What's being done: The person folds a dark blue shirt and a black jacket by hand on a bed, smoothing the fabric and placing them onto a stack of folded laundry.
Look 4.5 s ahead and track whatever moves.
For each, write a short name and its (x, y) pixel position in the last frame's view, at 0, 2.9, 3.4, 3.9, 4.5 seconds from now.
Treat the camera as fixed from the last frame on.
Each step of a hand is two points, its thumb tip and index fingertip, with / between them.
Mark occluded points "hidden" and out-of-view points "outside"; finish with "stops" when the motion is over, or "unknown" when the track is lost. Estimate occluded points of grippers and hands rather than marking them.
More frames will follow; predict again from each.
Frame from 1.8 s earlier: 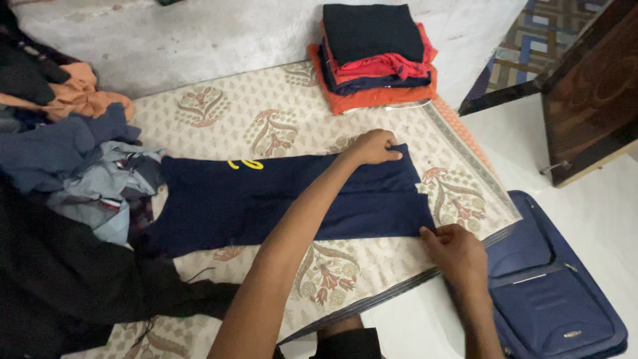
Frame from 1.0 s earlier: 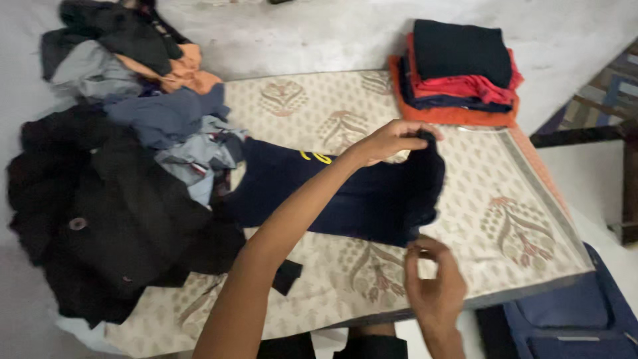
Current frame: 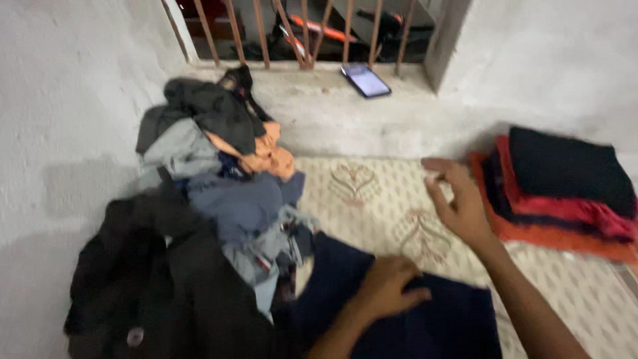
dark blue shirt with yellow print: (399, 309) hidden hidden hidden (366, 274)
black smartphone: (366, 81) (372, 60) (373, 61) (369, 63) (368, 62)
right hand: (431, 180)/(428, 167) (373, 81)/(374, 35) (380, 83)/(357, 47) stops

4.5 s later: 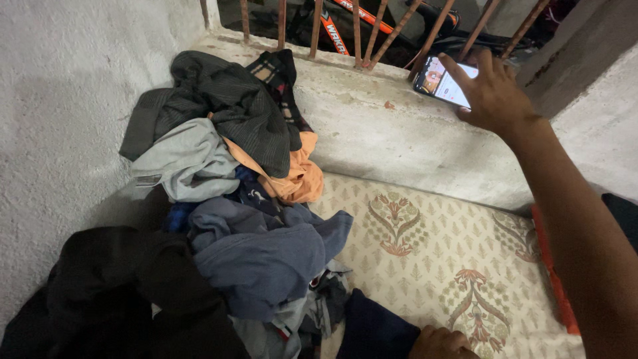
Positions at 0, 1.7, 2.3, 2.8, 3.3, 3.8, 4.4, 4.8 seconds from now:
dark blue shirt with yellow print: (384, 331) (381, 337) outside outside outside outside outside outside
black smartphone: (449, 83) (460, 110) stops
left hand: outside outside outside outside outside (481, 354)/(468, 335) outside outside
right hand: (457, 112)/(446, 56) (524, 307)/(536, 260) outside outside outside outside outside outside

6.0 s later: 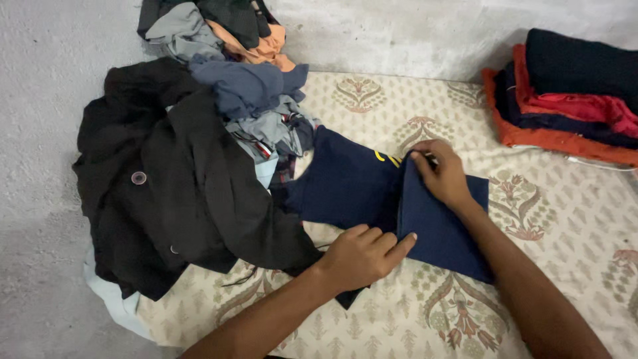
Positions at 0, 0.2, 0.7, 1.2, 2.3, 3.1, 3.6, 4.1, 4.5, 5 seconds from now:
dark blue shirt with yellow print: (399, 199) (397, 198) (397, 200) (392, 205) (376, 202) (402, 207) (438, 213) (441, 207) (437, 207) (440, 212)
left hand: (392, 254)/(410, 237) (393, 248)/(406, 233) (384, 246)/(395, 229) (321, 201)/(288, 182) (317, 185)/(302, 155) (349, 220)/(355, 192) (418, 244)/(432, 205) (476, 278)/(495, 250) (485, 278)/(480, 244) (423, 249)/(416, 207)
right hand: (414, 157)/(417, 151) (417, 152)/(420, 147) (415, 158)/(419, 152) (395, 185)/(396, 161) (332, 133)/(357, 131) (370, 135)/(376, 131) (425, 140)/(421, 133) (484, 181)/(479, 170) (481, 189)/(480, 166) (485, 175)/(491, 169)

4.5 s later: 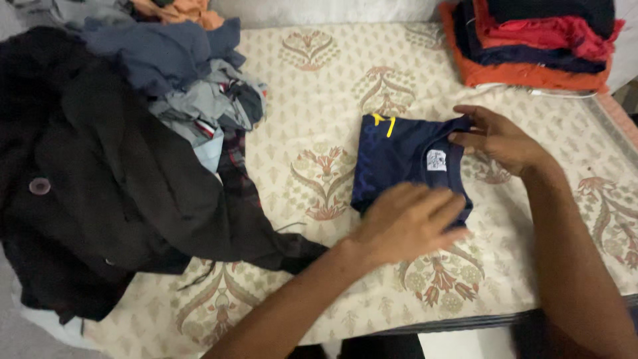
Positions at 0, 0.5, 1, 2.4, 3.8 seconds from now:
left hand: (464, 235)/(457, 201) (398, 214)/(387, 169) (384, 121)/(372, 104) (367, 216)/(363, 186) (352, 214)/(355, 207)
right hand: (454, 139)/(452, 113) (458, 122)/(463, 114) (453, 117)/(460, 109) (453, 125)/(454, 115) (465, 233)/(464, 215)

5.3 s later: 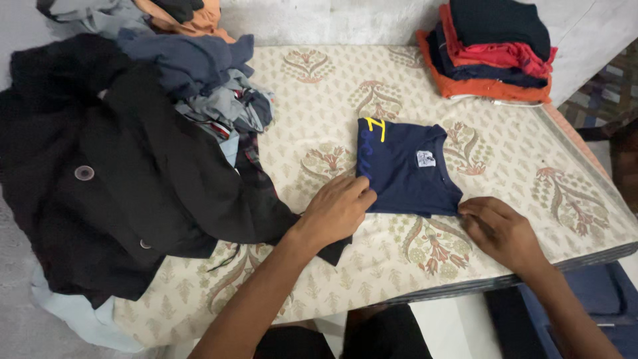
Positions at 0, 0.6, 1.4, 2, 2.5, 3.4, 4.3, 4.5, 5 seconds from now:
dark blue shirt with yellow print: (407, 168) (410, 162) (404, 167) (394, 171) (399, 170) (400, 167) (399, 170) (399, 169) (393, 168)
left hand: (361, 208)/(365, 204) (351, 139)/(344, 126) (362, 123)/(358, 123) (394, 159)/(376, 111) (395, 165)/(371, 116) (428, 228)/(434, 198) (450, 233)/(442, 229) (455, 236)/(445, 230) (453, 203)/(447, 200)
right hand: (464, 222)/(463, 209) (376, 216)/(376, 192) (375, 207)/(367, 194) (399, 145)/(404, 121) (420, 139)/(423, 124) (417, 143)/(421, 126) (416, 142)/(423, 125) (417, 143)/(423, 125) (418, 139)/(429, 121)

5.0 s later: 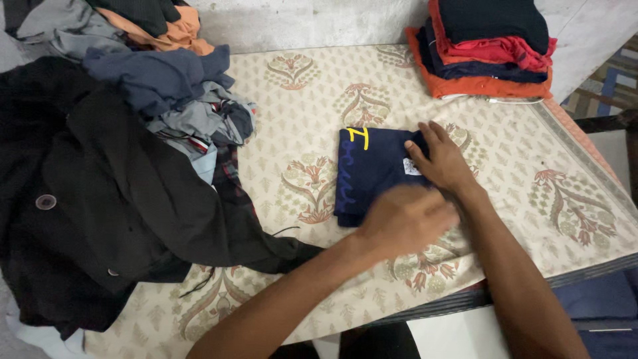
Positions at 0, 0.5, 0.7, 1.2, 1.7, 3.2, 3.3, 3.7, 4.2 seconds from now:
dark blue shirt with yellow print: (387, 175) (391, 179) (393, 179) (391, 178) (391, 175) (396, 169) (397, 167) (400, 161) (400, 158)
left hand: (444, 217)/(438, 214) (359, 152)/(332, 158) (363, 154)/(340, 171) (364, 158)/(346, 151) (363, 157)/(344, 148) (367, 168)/(353, 150) (369, 168)/(358, 152) (368, 162)/(352, 132) (369, 161)/(352, 127)
right hand: (411, 144)/(423, 124) (419, 150)/(441, 148) (418, 151)/(442, 150) (416, 150)/(423, 158) (420, 148)/(426, 146) (416, 156)/(421, 154) (418, 155)/(418, 153) (425, 150)/(424, 139) (425, 147)/(422, 137)

